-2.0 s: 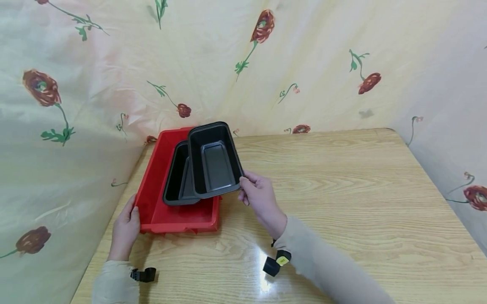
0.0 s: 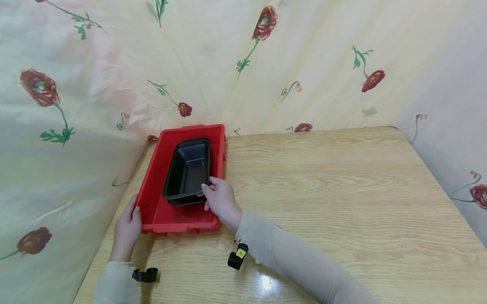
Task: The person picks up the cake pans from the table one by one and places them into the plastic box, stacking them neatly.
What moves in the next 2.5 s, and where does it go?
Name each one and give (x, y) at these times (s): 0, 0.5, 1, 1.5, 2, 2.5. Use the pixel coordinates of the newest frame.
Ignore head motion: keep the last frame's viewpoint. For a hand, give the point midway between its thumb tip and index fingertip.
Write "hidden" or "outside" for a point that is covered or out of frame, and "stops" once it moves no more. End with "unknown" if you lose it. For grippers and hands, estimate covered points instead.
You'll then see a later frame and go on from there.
right hand: (213, 180) (213, 177) (211, 182) (213, 184) (218, 189) (243, 188)

